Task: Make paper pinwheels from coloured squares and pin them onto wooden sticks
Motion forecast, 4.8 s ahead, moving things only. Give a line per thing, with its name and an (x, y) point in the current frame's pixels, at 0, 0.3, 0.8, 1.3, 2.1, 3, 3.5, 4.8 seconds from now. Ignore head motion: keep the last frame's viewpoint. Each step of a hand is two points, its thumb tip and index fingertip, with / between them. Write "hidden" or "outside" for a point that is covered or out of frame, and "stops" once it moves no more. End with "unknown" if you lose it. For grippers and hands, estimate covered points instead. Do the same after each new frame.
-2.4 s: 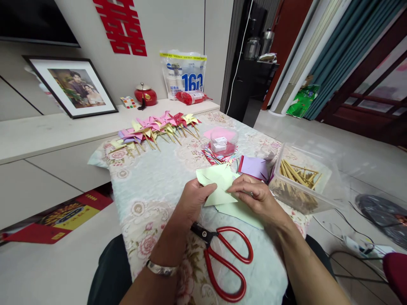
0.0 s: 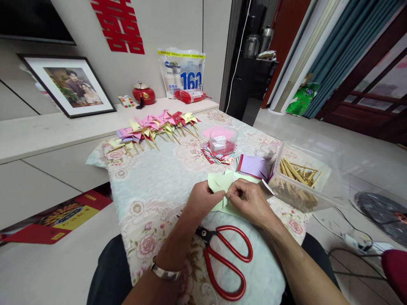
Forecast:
light green paper pinwheel: (224, 190) (223, 190) (228, 200) (228, 201) (229, 188) (230, 184) (220, 181) (223, 190)
left hand: (225, 193)/(226, 188) (226, 193)/(228, 189) (229, 208)/(232, 204) (228, 209)/(232, 205) (223, 183)/(226, 192) (232, 186)/(231, 181) (221, 183)/(220, 178) (225, 191)/(224, 187)
right hand: (231, 194)/(232, 201) (229, 194)/(231, 200) (231, 199)/(228, 171) (233, 204)/(224, 175) (233, 191)/(232, 164) (232, 184)/(236, 165) (239, 185)/(233, 181) (228, 195)/(232, 200)

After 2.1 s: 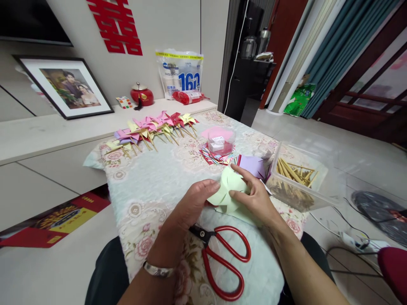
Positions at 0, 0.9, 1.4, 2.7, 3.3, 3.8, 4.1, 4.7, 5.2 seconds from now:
light green paper pinwheel: (227, 189) (228, 184) (218, 182) (221, 190) (221, 192) (222, 192) (222, 192) (222, 193) (222, 199)
left hand: (221, 184)/(223, 192) (230, 187)/(229, 181) (219, 184)/(218, 179) (223, 192)/(222, 188) (224, 194)/(224, 189) (224, 193)/(224, 190) (224, 194)/(223, 190) (223, 195)/(223, 192) (225, 203)/(228, 199)
right hand: (231, 192)/(230, 165) (230, 185)/(234, 165) (236, 186)/(230, 182) (226, 196)/(230, 200) (229, 195)/(231, 201) (230, 195)/(232, 201) (230, 195)/(232, 201) (229, 195)/(230, 201) (243, 184)/(240, 166)

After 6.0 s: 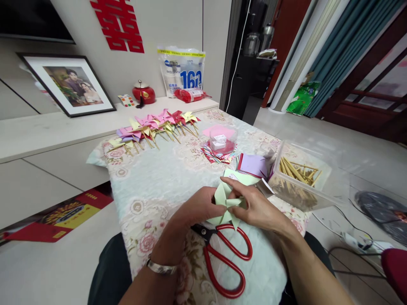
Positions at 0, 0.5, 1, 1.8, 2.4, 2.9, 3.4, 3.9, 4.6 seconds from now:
light green paper pinwheel: (227, 204) (228, 203) (230, 186) (226, 185) (226, 186) (218, 184) stops
left hand: (223, 211)/(229, 208) (228, 210)/(231, 204) (230, 190)/(227, 186) (227, 187)/(224, 189) (230, 191)/(225, 190) (221, 185)/(219, 181) (218, 184)/(220, 178) (219, 184)/(220, 178) (219, 186)/(216, 182)
right hand: (235, 208)/(220, 179) (234, 209)/(221, 177) (232, 186)/(238, 161) (228, 188)/(229, 167) (228, 188)/(230, 166) (235, 189)/(230, 172) (237, 195)/(226, 187) (236, 198)/(225, 190) (236, 197)/(225, 193)

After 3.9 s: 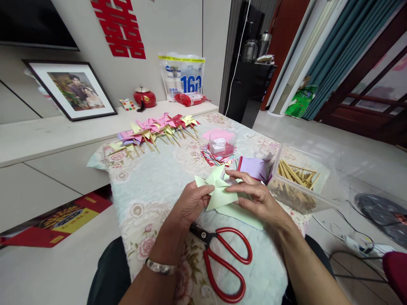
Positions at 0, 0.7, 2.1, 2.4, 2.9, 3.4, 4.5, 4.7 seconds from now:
left hand: (218, 187)/(220, 181) (218, 189)/(216, 185) (216, 189)/(210, 190) (217, 189)/(214, 187) (217, 190)/(214, 187) (216, 189)/(213, 186) (217, 190)/(214, 189) (216, 191)/(212, 190)

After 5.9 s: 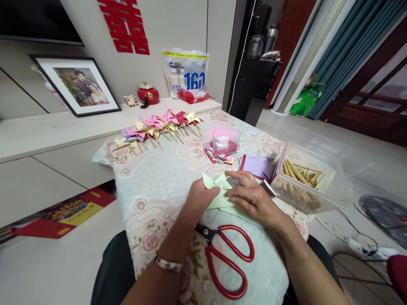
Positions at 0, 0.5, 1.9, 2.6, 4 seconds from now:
right hand: (231, 198)/(225, 197) (240, 196)/(227, 195) (231, 193)/(228, 197) (232, 191)/(228, 194) (229, 194)/(230, 201)

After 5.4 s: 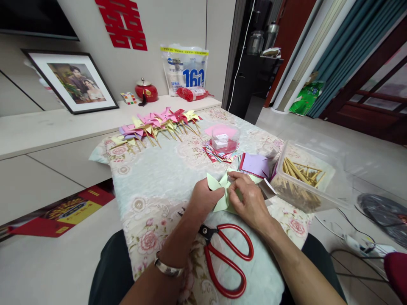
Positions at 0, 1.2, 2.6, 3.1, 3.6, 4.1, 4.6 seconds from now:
light green paper pinwheel: (223, 190) (223, 187) (218, 181) (219, 181) (219, 179) (230, 184) (230, 183)
left hand: (226, 190)/(226, 187) (224, 187)/(219, 187) (221, 181)/(218, 177) (221, 181)/(218, 177) (222, 178)/(220, 176) (232, 183)/(230, 179) (231, 183)/(233, 176)
right hand: (232, 190)/(231, 194) (256, 175)/(254, 175) (265, 195)/(258, 195) (263, 190)/(261, 196) (262, 186)/(260, 194) (244, 191)/(244, 199) (244, 190)/(241, 191)

